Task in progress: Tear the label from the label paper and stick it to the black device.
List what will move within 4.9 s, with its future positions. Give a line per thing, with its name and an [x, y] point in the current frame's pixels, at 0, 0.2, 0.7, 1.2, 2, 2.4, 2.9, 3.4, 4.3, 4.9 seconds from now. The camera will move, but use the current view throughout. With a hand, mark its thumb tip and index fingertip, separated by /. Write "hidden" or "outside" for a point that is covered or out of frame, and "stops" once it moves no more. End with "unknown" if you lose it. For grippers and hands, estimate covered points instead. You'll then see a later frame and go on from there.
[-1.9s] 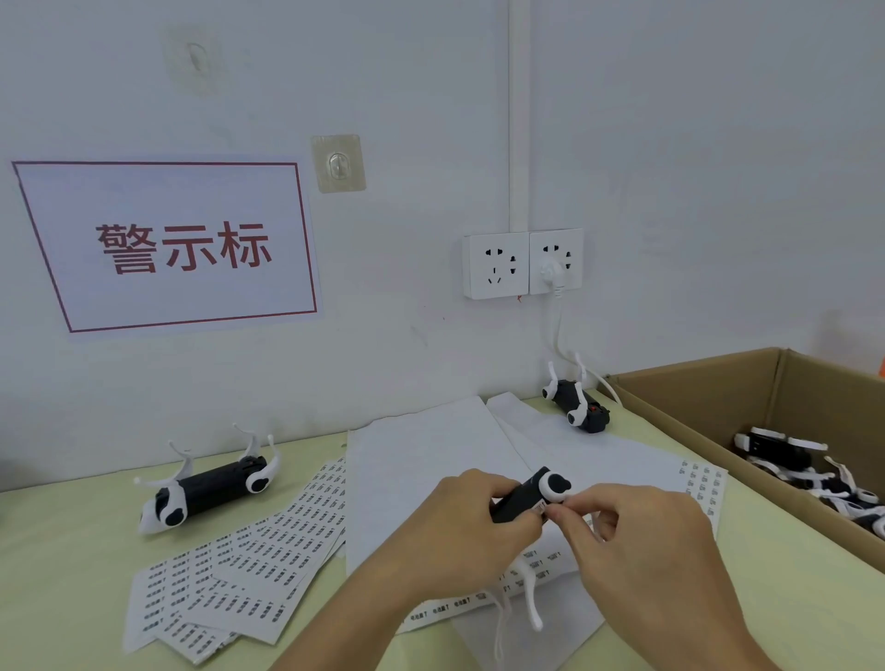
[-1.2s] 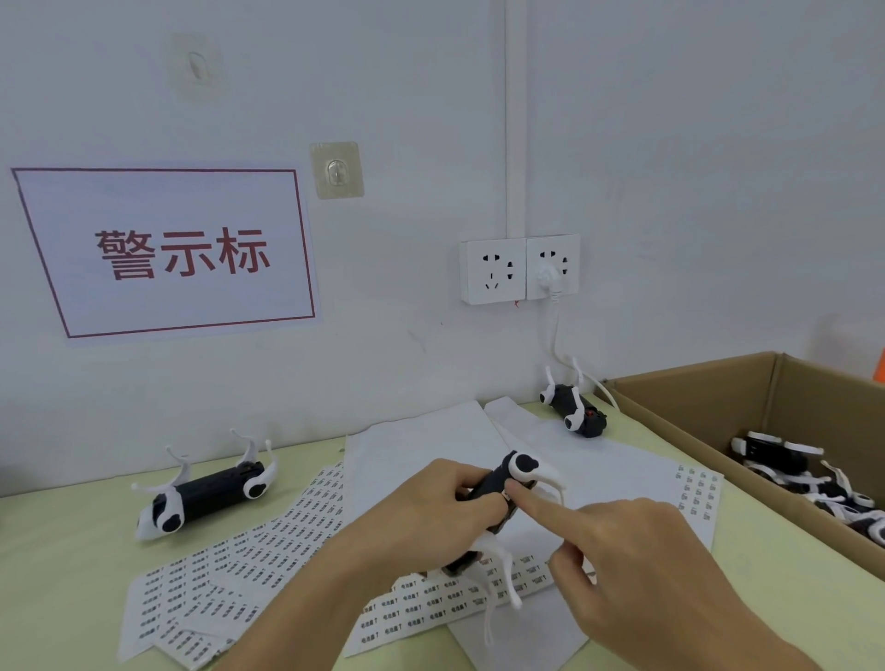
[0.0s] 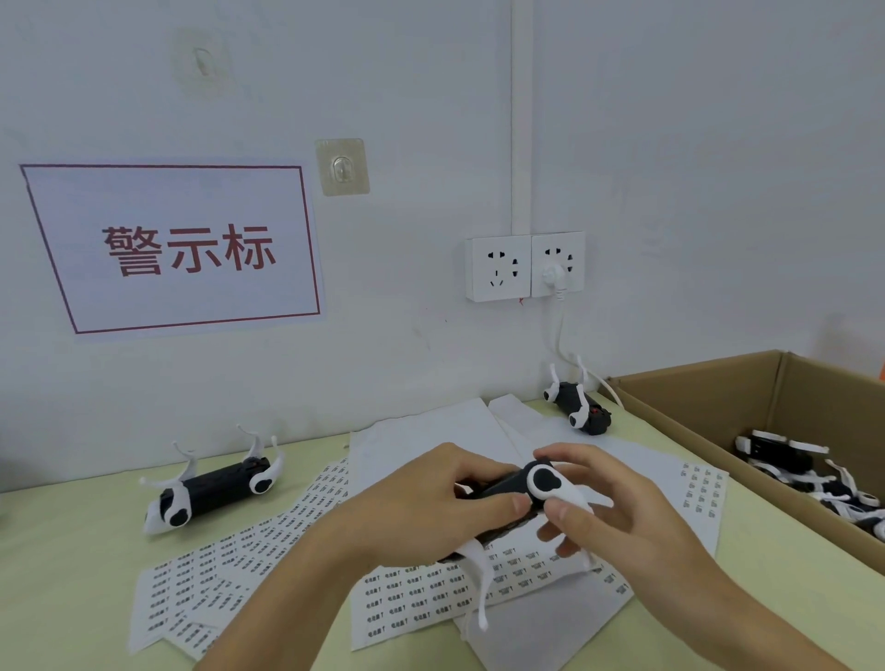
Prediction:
black robot dog with white legs: [503, 506] [503, 508] [529, 460] [532, 461] [546, 461] [523, 498] [534, 506] [781, 452] stops
black robot dog with white legs: [216, 488] [216, 488] [216, 488] [216, 488] [216, 488] [216, 488] [216, 488] [216, 488] [316, 402] [381, 457]
small white printed label: [522, 500] [521, 505] [552, 472] [559, 479] [581, 466] [557, 493] hidden hidden hidden hidden
left hand: [528, 493]/[538, 514] [516, 501]/[548, 499] [497, 456]/[480, 424] [503, 462]/[488, 419] [486, 461]/[499, 415] [459, 433]/[484, 439] [440, 435]/[450, 441] [307, 439]/[320, 425] [289, 419]/[268, 428] [359, 455]/[346, 465]
right hand: [547, 503]/[535, 459] [551, 507]/[537, 461] [563, 497]/[580, 446] [559, 501]/[575, 451] [584, 471]/[571, 461] [542, 505]/[534, 511] [558, 524]/[542, 545] [719, 443]/[691, 437] [632, 474]/[600, 467] [612, 490]/[584, 489]

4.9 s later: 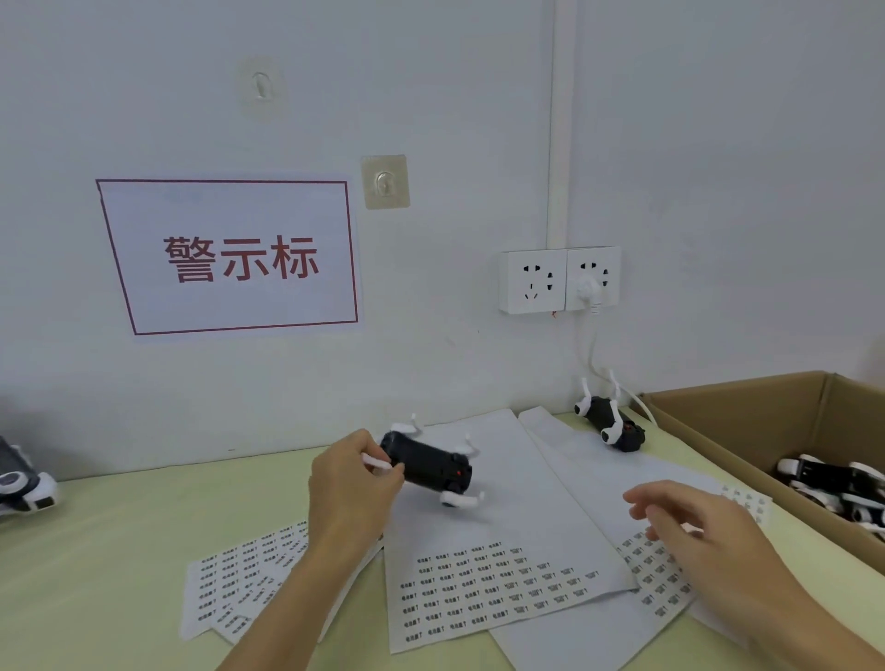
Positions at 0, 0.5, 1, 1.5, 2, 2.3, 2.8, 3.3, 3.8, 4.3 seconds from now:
black robot dog with white legs: [423, 465] [443, 483] stops
small white printed label: hidden hidden hidden hidden [585, 557] [581, 558] [578, 559] [582, 539] [586, 520] [589, 502]
left hand: [395, 462]/[383, 471] [469, 442]/[449, 412] [599, 571]/[580, 534] [602, 555]/[581, 548] [579, 549]/[583, 565] [573, 549]/[580, 564] [565, 554]/[578, 566] [526, 511]/[535, 523] [566, 545]/[559, 548] [552, 497]/[548, 481]
right hand: [651, 510]/[622, 507] [595, 565]/[590, 522] [597, 538]/[593, 499] [589, 553]/[588, 501] [586, 550]/[593, 504] [585, 554]/[593, 506] [585, 552]/[591, 505] [620, 525]/[611, 512] [582, 539]/[555, 535] [604, 513]/[585, 513]

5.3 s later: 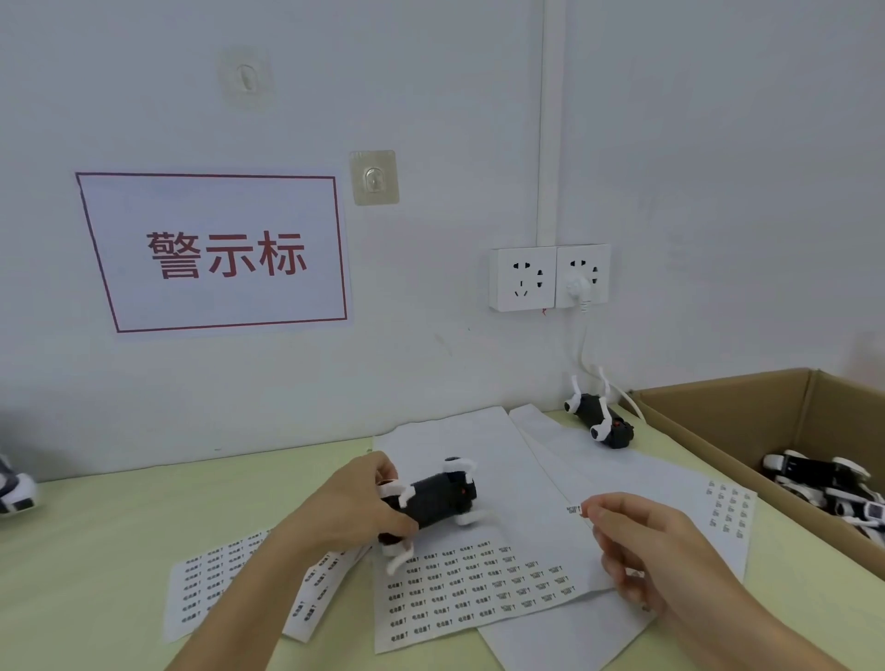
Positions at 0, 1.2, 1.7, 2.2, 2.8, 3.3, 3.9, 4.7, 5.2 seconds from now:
black robot dog with white legs: [429, 502] [496, 485] [537, 511] [539, 514] [540, 516] [542, 514] [541, 512] [548, 512] [557, 516]
left hand: [410, 523]/[396, 490] [500, 503]/[479, 488] [550, 528]/[548, 493] [563, 525]/[558, 494] [558, 529]/[558, 498] [578, 511]/[565, 501] [571, 507]/[562, 501] [576, 507]/[569, 497] [585, 512]/[578, 497]
right hand: [581, 512]/[572, 518] [565, 514]/[564, 519] [574, 503]/[574, 507] [570, 511]/[567, 523] [570, 517]/[569, 524] [569, 520]/[568, 522] [568, 521]/[569, 525] [571, 515]/[580, 469] [576, 521]/[579, 471]

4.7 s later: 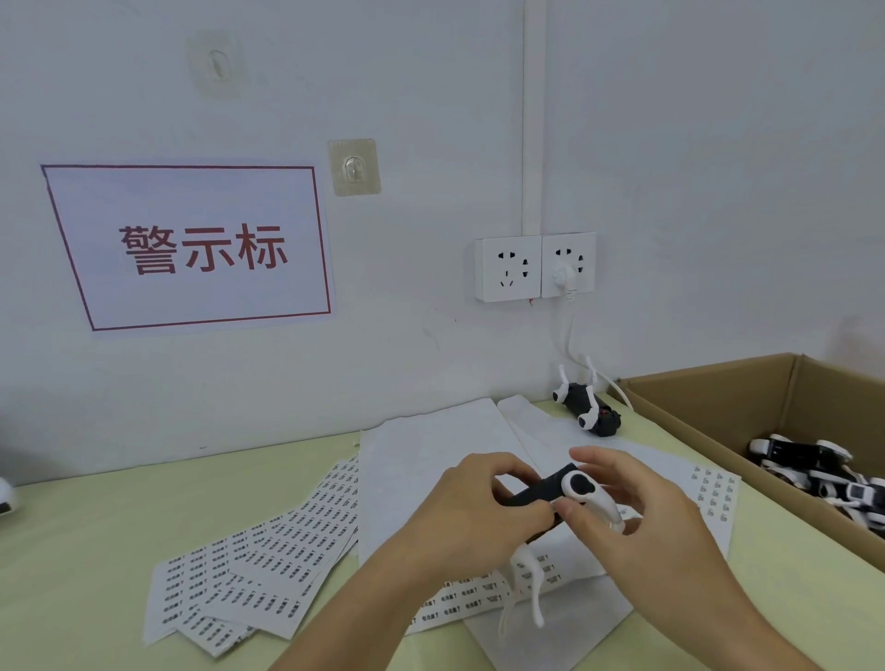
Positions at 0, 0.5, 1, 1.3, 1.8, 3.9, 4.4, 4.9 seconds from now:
black robot dog with white legs: [531, 501] [539, 505] [533, 504] [520, 507] [537, 459] hidden hidden hidden
black robot dog with white legs: hidden hidden hidden hidden hidden outside [49, 459] [135, 433]
black robot dog with white legs: hidden hidden hidden hidden hidden hidden outside [110, 495]
small white printed label: [558, 507] [564, 508] [551, 507] [543, 506] [562, 467] hidden hidden hidden
left hand: [559, 496]/[553, 485] [568, 500]/[561, 485] [567, 492]/[560, 481] [538, 497]/[541, 475] [509, 449]/[497, 437] outside [32, 454]/[36, 449] [135, 419]/[162, 419]
right hand: [555, 503]/[563, 457] [560, 510]/[563, 459] [572, 506]/[560, 460] [565, 491]/[551, 451] [595, 474]/[587, 444] [639, 510]/[602, 503] [637, 509]/[599, 499] [626, 507]/[594, 492]

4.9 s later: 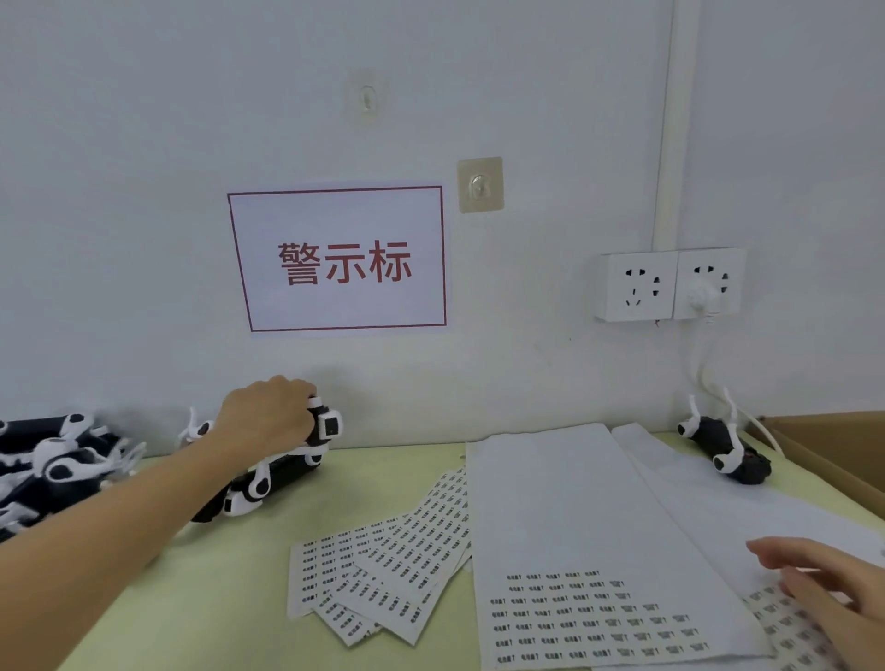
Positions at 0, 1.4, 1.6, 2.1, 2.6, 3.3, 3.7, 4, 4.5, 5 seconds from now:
black robot dog with white legs: [283, 425] [665, 502] [564, 470] [558, 475] stops
black robot dog with white legs: [268, 479] [290, 480] stops
left hand: [282, 412]/[301, 414] [651, 507]/[628, 471] [568, 483]/[541, 454] [616, 462]/[619, 443] [689, 607]/[675, 597] [717, 588]/[691, 592] [695, 591]/[695, 605] [681, 587]/[690, 607] [688, 599]/[695, 614] [637, 532]/[640, 542]
right hand: [788, 577]/[745, 552] [734, 549]/[733, 488] [714, 570]/[734, 507] [700, 617]/[709, 538] [719, 565]/[717, 526] [711, 592]/[731, 536] [702, 592]/[719, 534] [702, 594]/[717, 538] [708, 604]/[717, 546] [739, 574]/[735, 543]

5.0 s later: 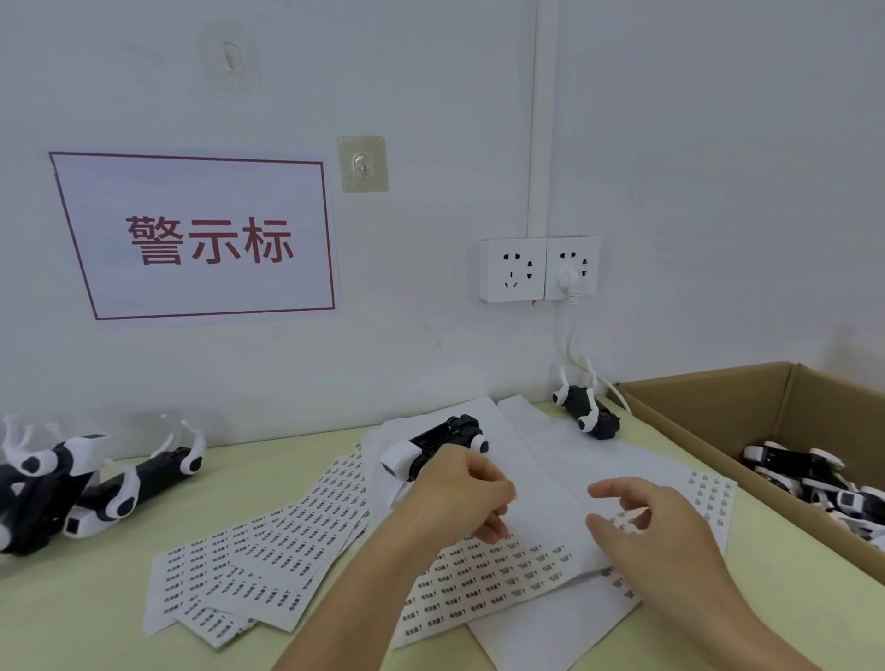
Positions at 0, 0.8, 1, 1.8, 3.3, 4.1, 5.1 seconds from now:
black robot dog with white legs: [440, 444] [440, 444] [440, 444] [440, 455] [537, 488] stops
small white printed label: [554, 529] [564, 501] [566, 480] [568, 495] [572, 494] [570, 494] [564, 489]
left hand: [506, 488]/[508, 497] [571, 494]/[570, 498] [553, 474]/[563, 454] [451, 476]/[427, 472] [558, 489]/[565, 435] [563, 499]/[565, 423] [568, 490]/[571, 430]
right hand: [584, 512]/[580, 486] [566, 510]/[543, 499] [583, 494]/[562, 488] [562, 499]/[560, 511] [579, 495]/[582, 514] [578, 494]/[579, 511] [572, 498]/[569, 508]

